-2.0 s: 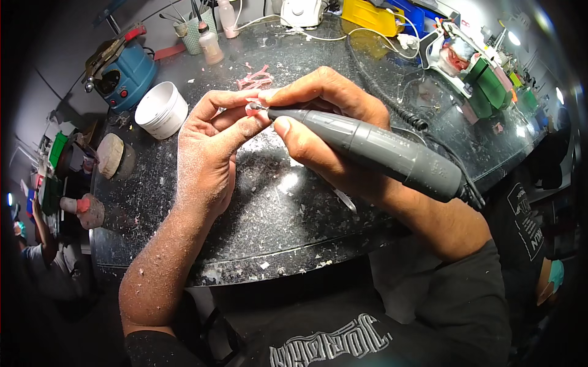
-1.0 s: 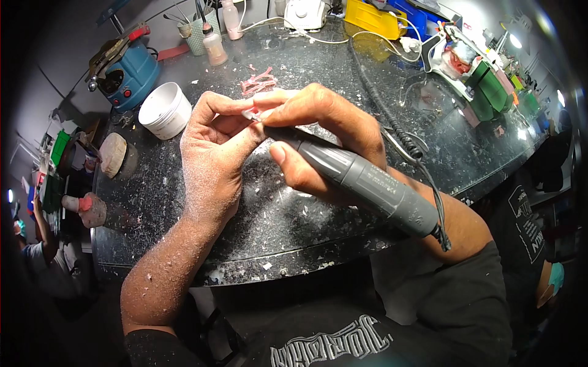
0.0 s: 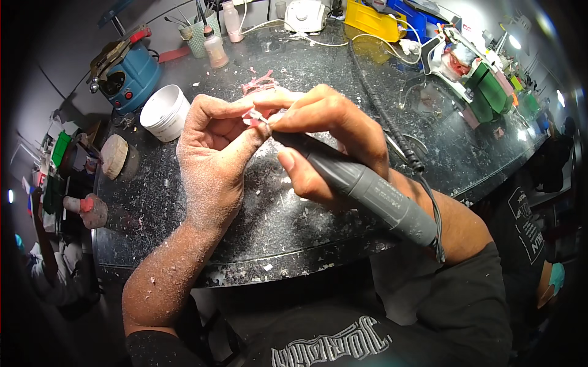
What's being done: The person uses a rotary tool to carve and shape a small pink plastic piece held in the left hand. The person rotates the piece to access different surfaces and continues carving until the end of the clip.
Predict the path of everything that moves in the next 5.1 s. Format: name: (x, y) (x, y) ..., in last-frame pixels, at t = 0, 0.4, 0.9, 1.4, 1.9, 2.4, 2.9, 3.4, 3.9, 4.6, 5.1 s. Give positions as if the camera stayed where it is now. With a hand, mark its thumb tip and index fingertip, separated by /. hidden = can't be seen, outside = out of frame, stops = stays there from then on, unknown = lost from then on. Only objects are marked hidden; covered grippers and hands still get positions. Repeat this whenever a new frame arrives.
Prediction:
grey rotary tool: (356, 182) (351, 186) (353, 183) (351, 185) (353, 181) (374, 151) (372, 152) (367, 153) (362, 163) (361, 173) (370, 162)
small pink plastic dental piece: (254, 118) (255, 118) (254, 116) (254, 115) (253, 113) (259, 103) (259, 105) (256, 107) (254, 108) (257, 113) (257, 106)
left hand: (260, 130)/(240, 114) (262, 129)/(239, 112) (259, 126)/(237, 109) (258, 129)/(239, 112) (262, 123)/(250, 100) (263, 116)/(262, 80) (262, 116)/(261, 80) (262, 120)/(260, 85) (260, 124)/(254, 96) (262, 123)/(253, 95) (264, 120)/(261, 83)
right hand: (288, 155)/(276, 125) (279, 161)/(273, 132) (287, 157)/(274, 129) (282, 161)/(270, 132) (283, 158)/(276, 126) (295, 131)/(291, 95) (288, 131)/(286, 96) (283, 140)/(278, 107) (284, 147)/(275, 112) (286, 154)/(274, 120) (289, 142)/(289, 107)

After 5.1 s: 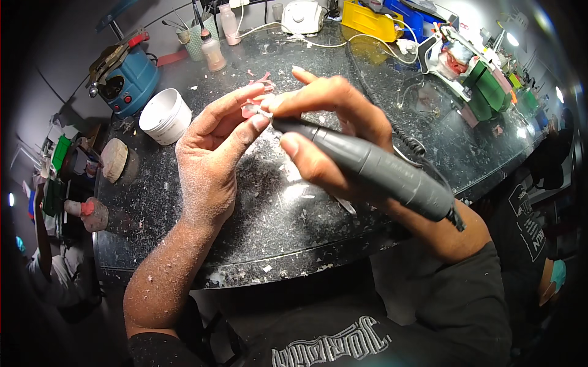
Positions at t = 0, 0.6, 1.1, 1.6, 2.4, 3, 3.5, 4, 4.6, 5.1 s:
grey rotary tool: (366, 162) (377, 121) (373, 125) (359, 155) (365, 131) (373, 123) (357, 121) (353, 128) (347, 136) (361, 109)
small pink plastic dental piece: (254, 108) (263, 105) (260, 108) (255, 115) (257, 108) (265, 103) (348, 229) (313, 184) (260, 115) (265, 110)
left hand: (260, 123)/(257, 85) (263, 123)/(263, 86) (263, 124)/(261, 90) (259, 126)/(257, 101) (261, 119)/(247, 84) (249, 112)/(261, 85) (267, 111)/(268, 86) (362, 268)/(387, 251) (202, 80)/(257, 72) (265, 127)/(261, 95)
right hand: (285, 143)/(284, 109) (297, 112)/(283, 95) (290, 117)/(279, 97) (282, 144)/(274, 111) (284, 110)/(284, 71) (292, 102)/(292, 66) (294, 99)/(293, 74) (305, 80)/(294, 74) (272, 113)/(273, 85) (290, 97)/(283, 81)

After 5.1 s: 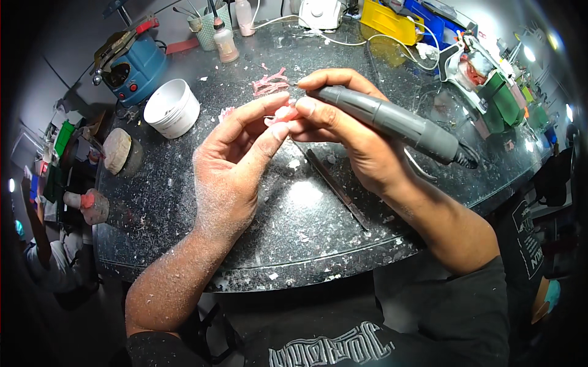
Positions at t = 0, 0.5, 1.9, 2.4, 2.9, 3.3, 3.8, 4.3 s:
grey rotary tool: (386, 119) (402, 147) (390, 164) (390, 165) (390, 158) (401, 153) (390, 168) (387, 163)
small pink plastic dental piece: (284, 114) (270, 102) (266, 112) (264, 113) (264, 111) (262, 107) (272, 116) (288, 127)
left hand: (281, 130)/(278, 94) (263, 117)/(253, 89) (264, 126)/(242, 101) (265, 126)/(241, 102) (261, 124)/(242, 101) (248, 110)/(243, 93) (268, 125)/(260, 96) (273, 129)/(279, 99)
right hand: (311, 100)/(304, 80) (329, 116)/(320, 75) (313, 136)/(303, 110) (312, 136)/(302, 109) (313, 133)/(305, 104) (326, 121)/(320, 88) (312, 134)/(310, 98) (309, 136)/(305, 100)

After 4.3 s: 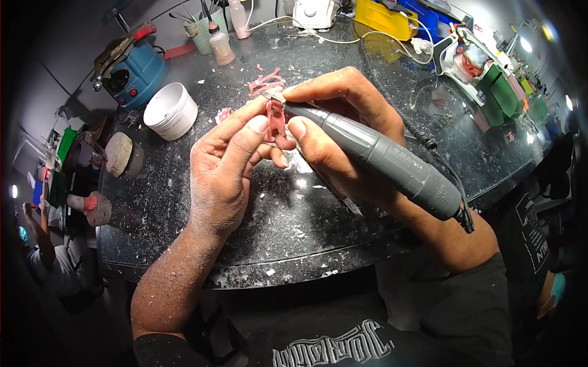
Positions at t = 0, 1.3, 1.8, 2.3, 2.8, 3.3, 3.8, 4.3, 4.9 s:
grey rotary tool: (377, 154) (387, 129) (401, 122) (396, 136) (393, 136) (393, 138) (391, 138) (391, 127) (379, 159)
small pink plastic dental piece: (277, 123) (272, 114) (271, 106) (276, 105) (276, 111) (274, 113) (274, 114) (274, 113) (266, 111)
left hand: (264, 125)/(270, 97) (275, 127)/(268, 104) (262, 121)/(274, 110) (266, 125)/(272, 112) (272, 131)/(272, 119) (271, 130)/(272, 123) (270, 130)/(271, 125) (276, 135)/(265, 111) (269, 129)/(265, 113)
right hand: (297, 130)/(292, 96) (298, 106)/(295, 73) (322, 91)/(310, 70) (304, 107)/(309, 89) (303, 111)/(305, 97) (301, 113)/(304, 99) (300, 113)/(303, 99) (310, 102)/(309, 76) (295, 137)/(304, 102)

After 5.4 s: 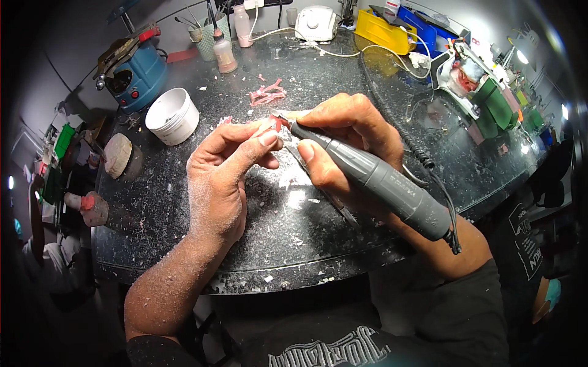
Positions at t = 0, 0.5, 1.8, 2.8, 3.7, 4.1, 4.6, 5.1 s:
grey rotary tool: (373, 174) (374, 173) (372, 177) (367, 182) (369, 176) (370, 169) (389, 154) (384, 160)
left hand: (266, 138)/(270, 125) (262, 137)/(269, 125) (258, 136)/(265, 121) (258, 134)/(268, 121) (267, 138)/(260, 117) (279, 149)/(267, 126) (269, 135)/(267, 109) (270, 136)/(269, 116)
right hand: (295, 156)/(305, 120) (297, 155)/(305, 120) (302, 155)/(300, 127) (300, 160)/(296, 129) (291, 145)/(302, 103) (295, 137)/(299, 100) (309, 133)/(300, 98) (306, 136)/(302, 118)

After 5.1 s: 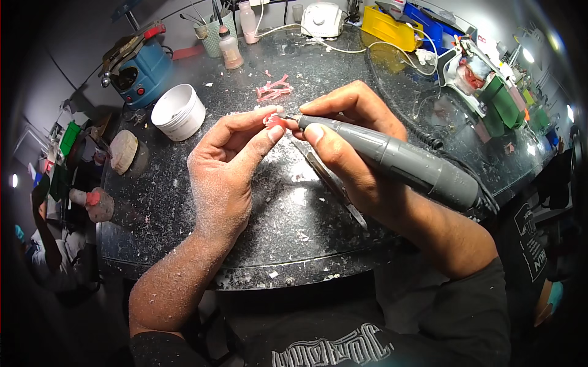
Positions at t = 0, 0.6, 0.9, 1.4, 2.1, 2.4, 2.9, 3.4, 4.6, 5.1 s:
grey rotary tool: (390, 156) (381, 161) (378, 163) (373, 177) (377, 178) (378, 177) (377, 174) (367, 185) (363, 191) (371, 182)
left hand: (275, 132)/(273, 111) (275, 136)/(274, 115) (278, 140)/(272, 121) (276, 142)/(267, 129) (274, 138)/(266, 128) (274, 138)/(266, 127) (275, 140)/(264, 126) (273, 140)/(261, 127) (271, 139)/(260, 124) (273, 135)/(258, 116)
right hand: (311, 131)/(307, 113) (303, 140)/(301, 118) (301, 143)/(299, 119) (299, 156)/(295, 123) (302, 156)/(297, 127) (302, 157)/(298, 132) (305, 155)/(300, 130) (298, 161)/(292, 128) (293, 164)/(289, 130) (303, 152)/(302, 119)

